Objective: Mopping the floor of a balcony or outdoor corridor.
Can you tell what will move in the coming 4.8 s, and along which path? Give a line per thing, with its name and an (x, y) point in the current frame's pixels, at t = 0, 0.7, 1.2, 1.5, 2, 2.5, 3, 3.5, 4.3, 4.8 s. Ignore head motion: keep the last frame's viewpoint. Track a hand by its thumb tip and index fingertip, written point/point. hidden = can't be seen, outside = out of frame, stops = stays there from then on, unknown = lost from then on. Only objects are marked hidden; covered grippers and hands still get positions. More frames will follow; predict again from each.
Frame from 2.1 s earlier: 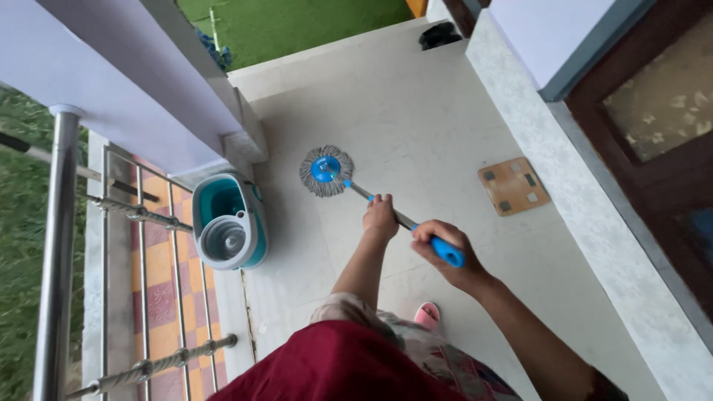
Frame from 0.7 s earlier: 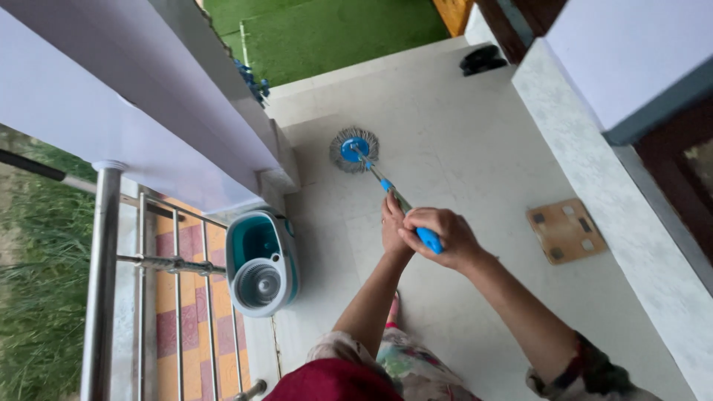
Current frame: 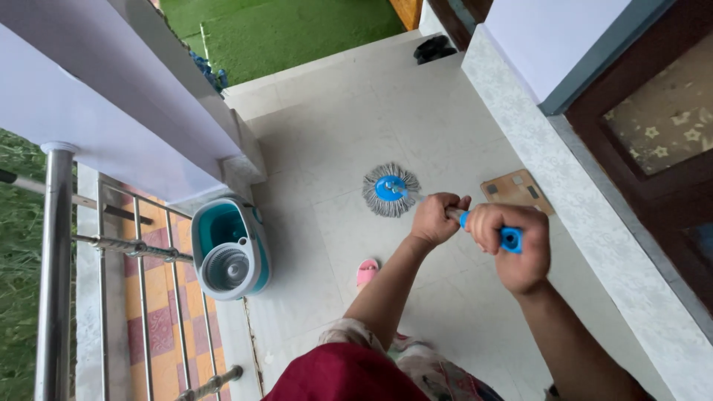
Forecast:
spin mop with blue head and steel handle: (391, 188) (373, 127) (427, 164) (463, 185) (448, 140) (427, 113) (506, 157) (561, 181) (494, 115) (526, 137)
left hand: (468, 200)/(454, 214) (445, 200)/(444, 191) (565, 208)/(551, 199) (655, 217)/(626, 207) (560, 213)/(552, 205) (505, 193)/(499, 186) (680, 211)/(656, 200) outside (572, 201)/(570, 194) (634, 222)/(613, 214)
right hand: (530, 230)/(502, 245) (444, 188)/(442, 206) (583, 177)/(569, 201) outside/(702, 208) (591, 188)/(583, 209) (517, 176)/(516, 194) outside outside (605, 183)/(597, 201) (673, 205)/(658, 222)

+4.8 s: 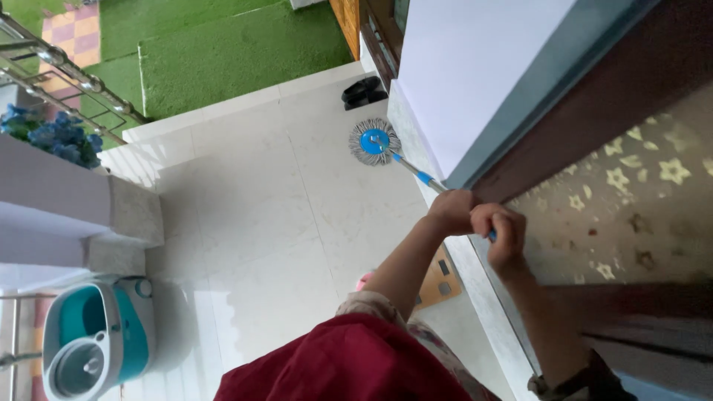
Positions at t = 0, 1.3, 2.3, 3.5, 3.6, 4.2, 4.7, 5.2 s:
spin mop with blue head and steel handle: (374, 141) (279, 185) (263, 251) (226, 256) (223, 262) (150, 254) (101, 252) (78, 290)
left hand: (485, 227)/(471, 218) (424, 238)/(414, 233) (443, 234)/(431, 234) (402, 263)/(391, 256) (403, 265)/(390, 259) (327, 268)/(324, 262) (275, 269)/(272, 266) (274, 261)/(268, 261)
right hand: (497, 214)/(486, 231) (424, 226)/(420, 246) (457, 215)/(455, 236) (399, 261)/(397, 284) (400, 264)/(400, 286) (306, 272)/(307, 292) (244, 271)/(246, 291) (251, 252)/(252, 270)

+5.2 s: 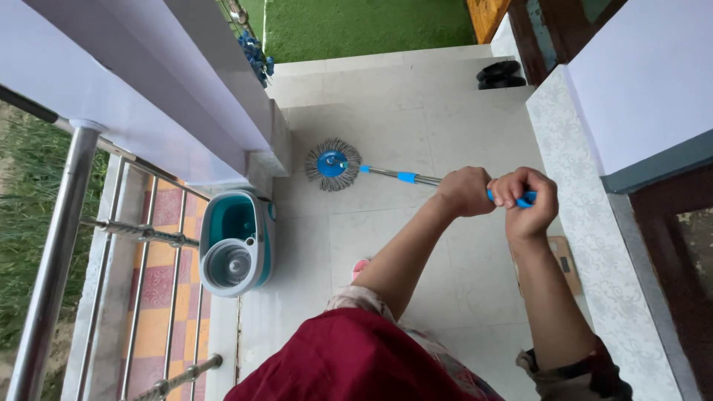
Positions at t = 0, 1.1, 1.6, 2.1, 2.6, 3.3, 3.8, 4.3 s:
spin mop with blue head and steel handle: (332, 164) (268, 93) (266, 113) (313, 155) (256, 205) (290, 187) (388, 198) (376, 134)
left hand: (499, 202)/(484, 201) (392, 145)/(383, 145) (396, 172)/(388, 170) (457, 162)/(453, 161) (434, 176)/(428, 179) (434, 202)/(431, 200) (535, 261)/(535, 255) (451, 216)/(452, 218)
right hand: (533, 178)/(522, 196) (394, 116)/(390, 134) (396, 150)/(395, 167) (494, 130)/(487, 151) (474, 140)/(469, 164) (517, 189)/(506, 214) (711, 300)/(661, 322) (515, 229)/(496, 248)

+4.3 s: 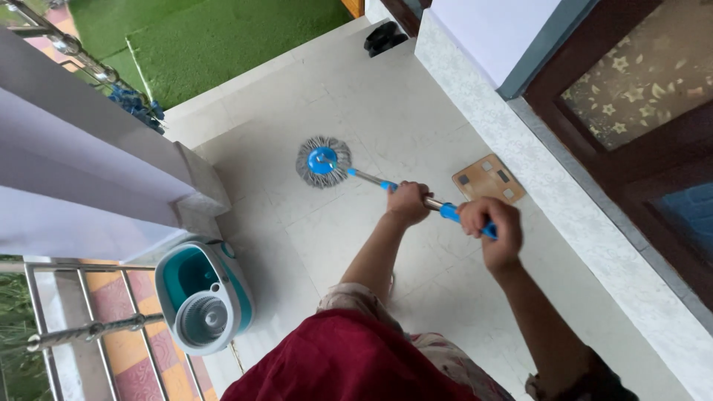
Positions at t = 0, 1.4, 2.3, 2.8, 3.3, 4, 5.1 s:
spin mop with blue head and steel handle: (323, 160) (544, 132) (524, 188) (608, 273) outside (639, 294) (496, 214)
left hand: (427, 201)/(429, 202) (602, 221)/(612, 224) (658, 279)/(650, 273) outside outside outside (581, 295)/(575, 281)
right hand: (495, 200)/(486, 225) outside outside outside outside outside (631, 318)/(626, 335)

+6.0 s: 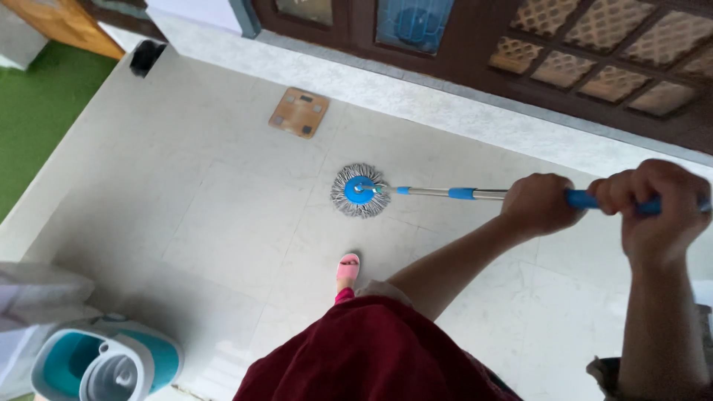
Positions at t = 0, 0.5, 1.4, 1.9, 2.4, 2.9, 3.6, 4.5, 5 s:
spin mop with blue head and steel handle: (360, 189) (350, 137) (468, 193) (469, 157) (523, 196) (564, 219) (562, 183) (615, 185) (599, 213)
left hand: (585, 206)/(560, 216) (504, 208)/(494, 208) (686, 342)/(650, 331) (597, 273)/(580, 268) outside/(694, 354) outside outside outside outside
right hand: (660, 165)/(646, 209) (542, 187)/(536, 216) outside (676, 275)/(653, 302) outside outside outside outside outside

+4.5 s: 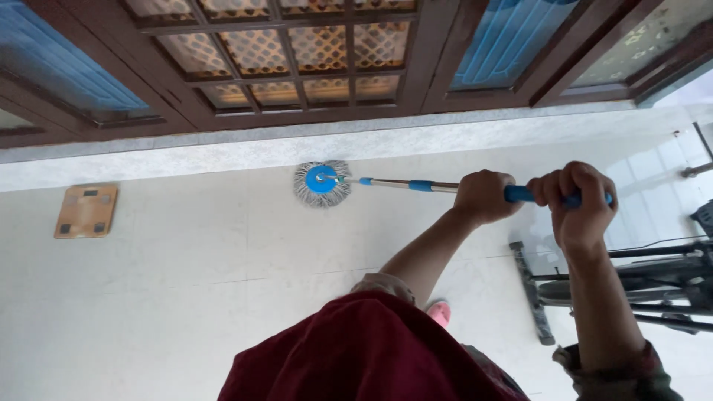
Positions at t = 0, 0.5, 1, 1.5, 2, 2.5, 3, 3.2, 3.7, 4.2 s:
spin mop with blue head and steel handle: (322, 179) (369, 197) (317, 213) (259, 227) (300, 278) (243, 279) (187, 301) (200, 341) outside (192, 356)
left hand: (523, 199)/(504, 204) (656, 222)/(637, 217) (557, 176)/(545, 170) (424, 175)/(421, 176) (489, 137)/(479, 129) (368, 181)/(360, 179) (298, 245)/(290, 244) (297, 236)/(287, 242) (297, 266)/(290, 286) (274, 284)/(258, 271)
right hand: (587, 167)/(578, 195) outside (643, 130)/(630, 160) (452, 144)/(456, 159) (486, 100)/(484, 125) (374, 150)/(376, 165) (280, 260)/(296, 268) (266, 242)/(288, 253) (242, 276)/(286, 285) (240, 306)/(265, 311)

